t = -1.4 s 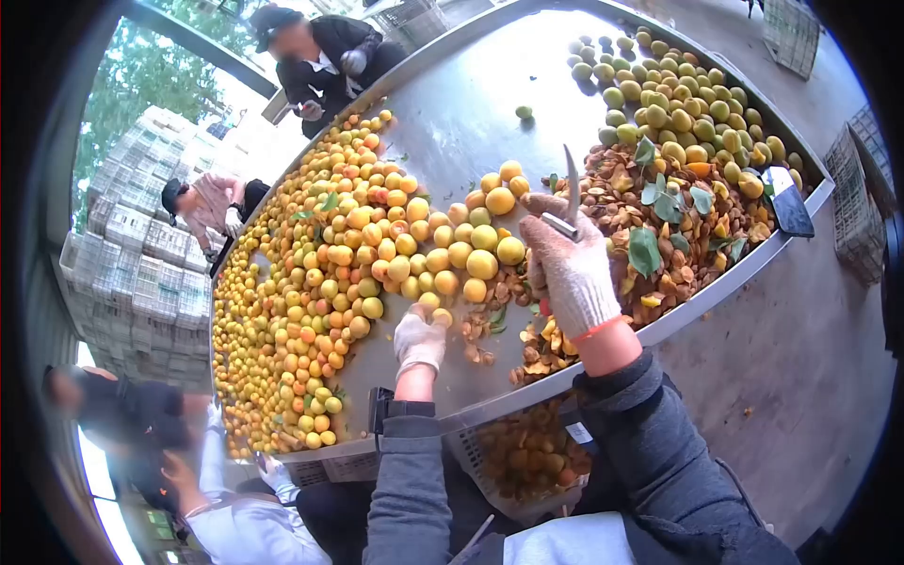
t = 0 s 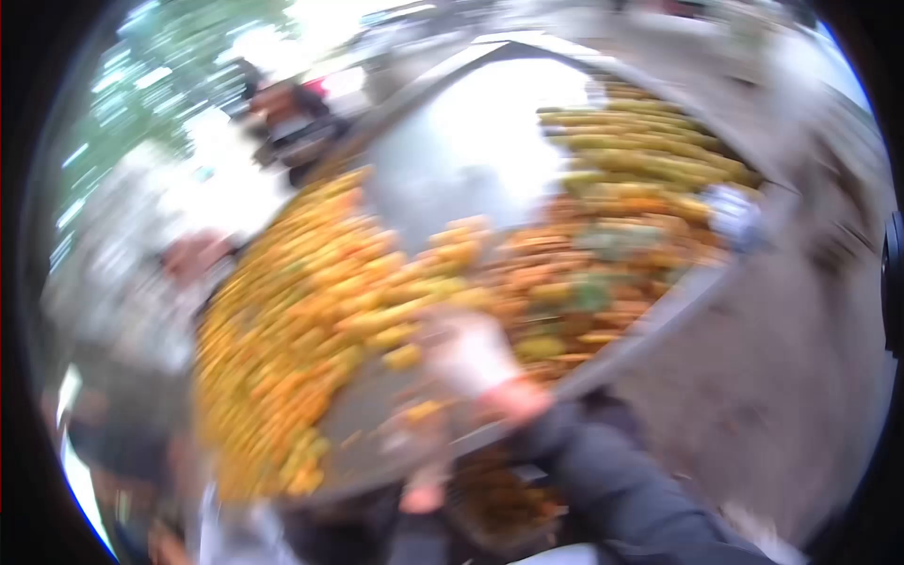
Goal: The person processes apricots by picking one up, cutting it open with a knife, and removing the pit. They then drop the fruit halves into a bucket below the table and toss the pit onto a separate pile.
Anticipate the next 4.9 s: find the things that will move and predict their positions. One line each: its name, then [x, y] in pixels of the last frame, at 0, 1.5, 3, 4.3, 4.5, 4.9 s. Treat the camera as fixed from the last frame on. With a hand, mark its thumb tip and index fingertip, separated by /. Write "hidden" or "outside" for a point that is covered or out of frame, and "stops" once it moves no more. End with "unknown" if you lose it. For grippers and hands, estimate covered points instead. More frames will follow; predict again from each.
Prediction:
curved knife with red handle end: hidden [402, 357] [404, 366] [393, 381] [397, 367] [390, 379]
yellow-orange apricot: [421, 411] hidden hidden hidden [410, 414] [329, 405]
left hand: [426, 413]/[407, 404] [422, 413]/[409, 406] [421, 414]/[407, 403] [425, 412]/[413, 401] [412, 412]/[394, 399] [322, 413]/[329, 390]
right hand: [424, 341]/[420, 326] [402, 380]/[392, 377] [397, 388]/[402, 388] [390, 401]/[390, 393] [393, 388]/[390, 383] [385, 399]/[379, 395]

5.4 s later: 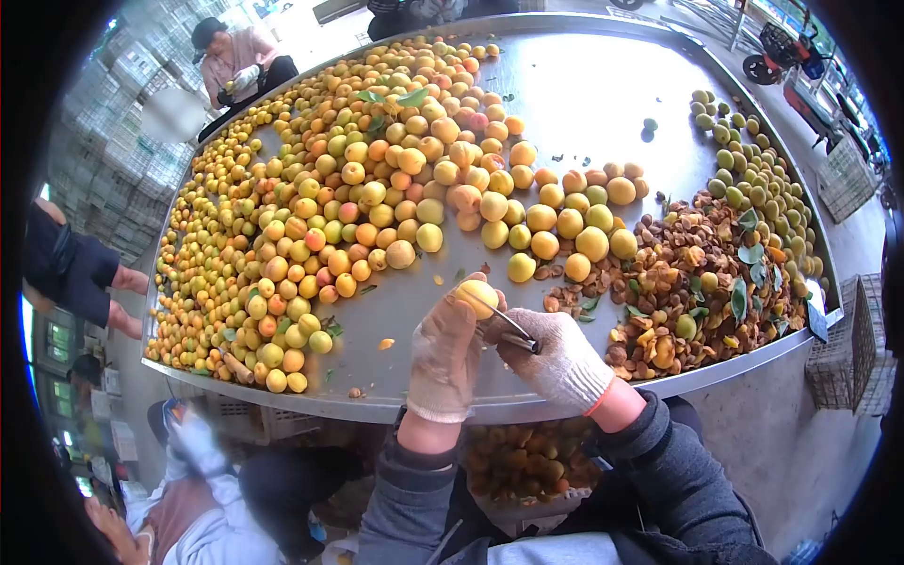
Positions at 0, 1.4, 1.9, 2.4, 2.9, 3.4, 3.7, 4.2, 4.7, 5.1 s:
curved knife with red handle end: [514, 329] [533, 335] [550, 320] [558, 303] [622, 269] [658, 294] [635, 291] [613, 257] [589, 272] [512, 310]
yellow-orange apricot: [476, 298] [504, 328] [517, 322] [501, 322] [486, 322] [535, 348] [531, 357] [540, 325] [515, 356] [488, 318]
left hand: [458, 301]/[485, 279] [517, 350]/[506, 296] [528, 332]/[516, 293] [504, 339]/[508, 305] [463, 304]/[488, 289] [521, 319]/[539, 316] [528, 328]/[532, 313] [525, 319]/[523, 286] [506, 308]/[527, 297] [474, 295]/[483, 281]
right hand: [506, 344]/[492, 333] [520, 374]/[514, 377] [521, 319]/[516, 301] [530, 312]/[520, 301] [579, 272]/[568, 253] [597, 278]/[590, 256] [566, 276]/[561, 254] [572, 245]/[568, 227] [572, 241]/[569, 229] [507, 335]/[507, 314]

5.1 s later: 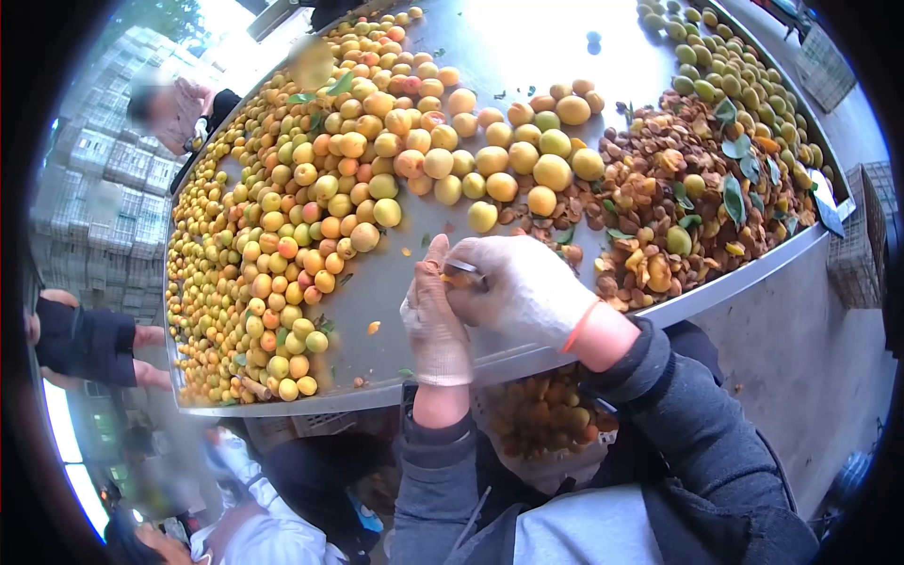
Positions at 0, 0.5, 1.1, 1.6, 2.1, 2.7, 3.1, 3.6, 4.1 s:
curved knife with red handle end: [458, 266] [490, 254] [533, 239] [653, 148] [702, 139] [698, 145] [674, 147] [553, 300] [535, 347]
yellow-orange apricot: [446, 278] [487, 281] [526, 260] [516, 266] [568, 399] hidden hidden hidden hidden
yellow-green apricot: [483, 216] [483, 216] [483, 216] [483, 216] [483, 216] [482, 215] [492, 212] [466, 305] [492, 324]
left hand: [421, 259]/[435, 242] [463, 260]/[475, 243] [536, 256]/[515, 231] [526, 269]/[506, 256] [589, 379]/[577, 345] [502, 220]/[467, 214] [512, 219]/[489, 204] [439, 329]/[427, 273] [454, 345]/[477, 286]
right hand: [457, 293]/[455, 271] [516, 278]/[520, 269] [551, 260]/[552, 253] [655, 159]/[646, 157] [697, 149]/[681, 144] [686, 152]/[683, 149] [659, 161]/[652, 155] [550, 332]/[537, 317] [534, 356]/[519, 338]

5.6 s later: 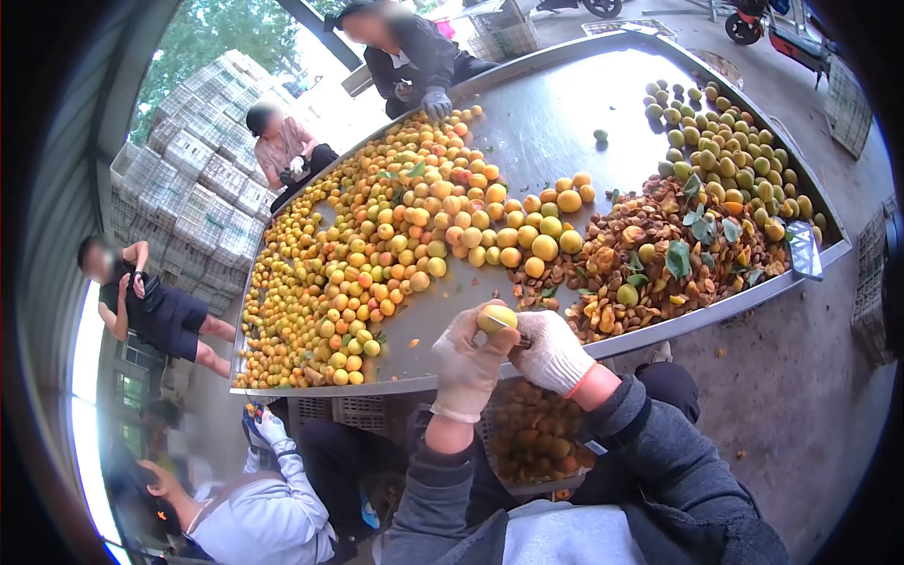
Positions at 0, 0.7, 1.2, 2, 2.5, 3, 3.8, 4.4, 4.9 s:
curved knife with red handle end: [514, 332] [524, 320] [531, 310] [544, 280] [492, 311] [495, 296] [512, 293] [577, 251] [591, 248]
yellow-green apricot: [496, 321] [495, 323] [505, 313] [502, 300] [474, 308] [452, 313] [452, 313] [496, 294] [508, 304]
left hand: [511, 330]/[498, 306] [522, 336]/[492, 298] [527, 320]/[504, 280] [515, 313]/[497, 272] [501, 316]/[480, 290] [473, 327]/[452, 293] [432, 301]/[457, 295] [484, 299]/[478, 281] [496, 293]/[511, 294]
right hand: [507, 341]/[497, 335] [504, 335]/[493, 332] [516, 324]/[504, 317] [520, 328]/[519, 333] [484, 341]/[480, 344] [475, 304]/[478, 294] [503, 307]/[498, 295] [553, 257]/[547, 249] [557, 240]/[552, 229]

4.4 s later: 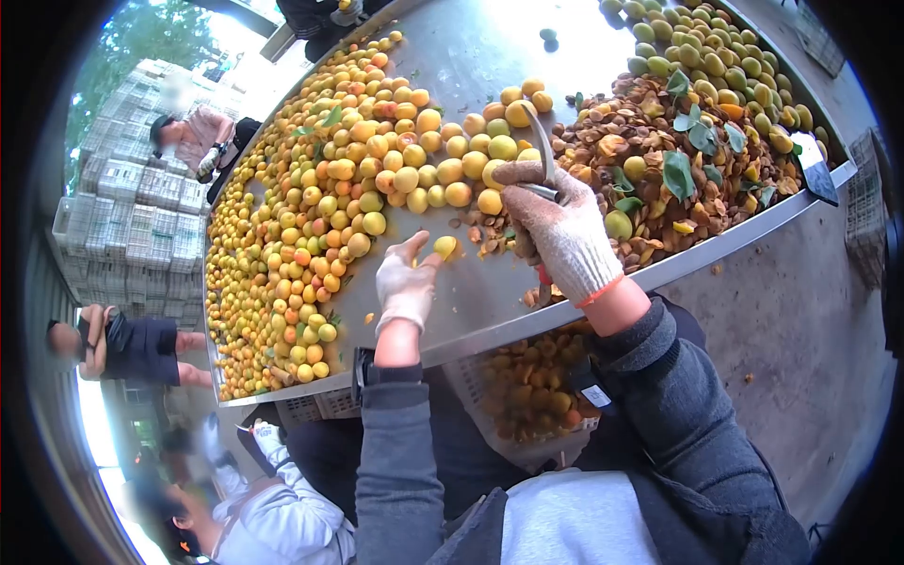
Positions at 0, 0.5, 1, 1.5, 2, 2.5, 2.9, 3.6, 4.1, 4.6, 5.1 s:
curved knife with red handle end: [545, 181] [567, 175] [557, 207] [472, 232] [538, 196] [548, 176] [535, 190] [463, 251] [503, 234] [510, 206] [492, 203]
yellow-green apricot: [445, 249] [458, 270] [491, 292] [485, 287] [479, 282] [482, 287] [493, 285] [475, 261] [463, 245] [466, 267] [399, 353]
left hand: [433, 256]/[422, 234] [441, 256]/[464, 247] [465, 274]/[491, 290] [496, 283]/[489, 273] [440, 264]/[481, 275] [455, 264]/[483, 277] [462, 259]/[487, 268] [462, 248]/[455, 235] [437, 244]/[452, 226] [436, 248]/[455, 232] [405, 338]/[393, 320]
right hand: [511, 195]/[501, 184] [513, 169]/[503, 154] [490, 197]/[478, 178] [445, 229]/[428, 219] [523, 150]/[509, 152] [515, 139]/[494, 148] [513, 144]/[496, 158] [467, 271]/[468, 248] [483, 244]/[498, 228] [490, 241]/[484, 241] [474, 233]/[462, 220]

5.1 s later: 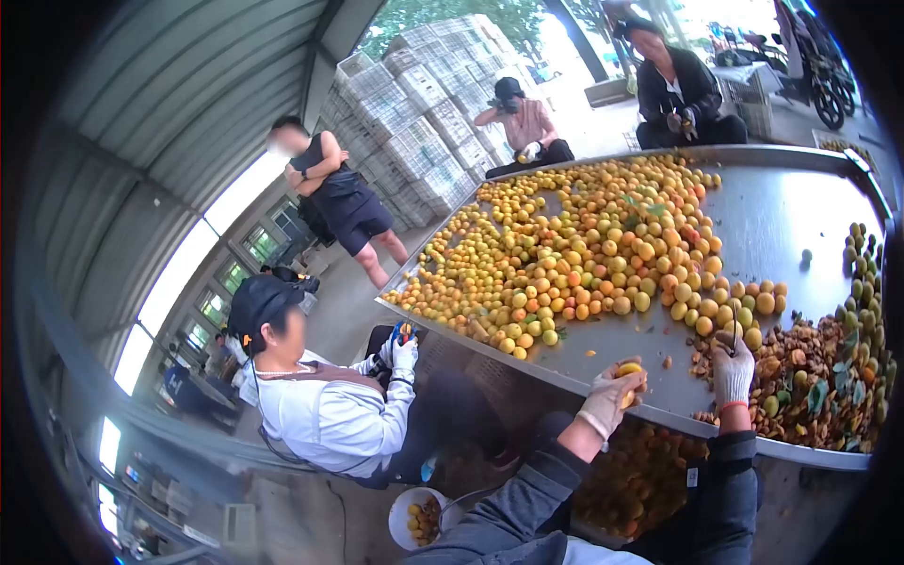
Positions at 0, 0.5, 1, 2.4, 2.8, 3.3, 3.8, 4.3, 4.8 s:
curved knife with red handle end: [734, 339] [697, 365] [695, 380] [694, 387] [696, 385] [661, 357] [363, 461] [399, 530] outside
yellow-green apricot: [627, 380] [565, 389] [486, 397] [426, 420] [429, 425] [453, 436] [467, 440] [480, 444] [493, 446]
left hand: [642, 373]/[639, 360] [580, 389]/[576, 371] [496, 380]/[499, 389] [411, 400]/[429, 401] [420, 406]/[430, 407] [447, 406]/[459, 402] [462, 412]/[474, 410] [476, 415]/[488, 413] [491, 420]/[502, 415]
right hand: [717, 348]/[715, 337] [693, 369]/[693, 365] [697, 389]/[698, 383] [702, 400]/[703, 398] [703, 398]/[704, 397] [650, 363]/[656, 335] [421, 473]/[426, 460] outside/[409, 560] outside

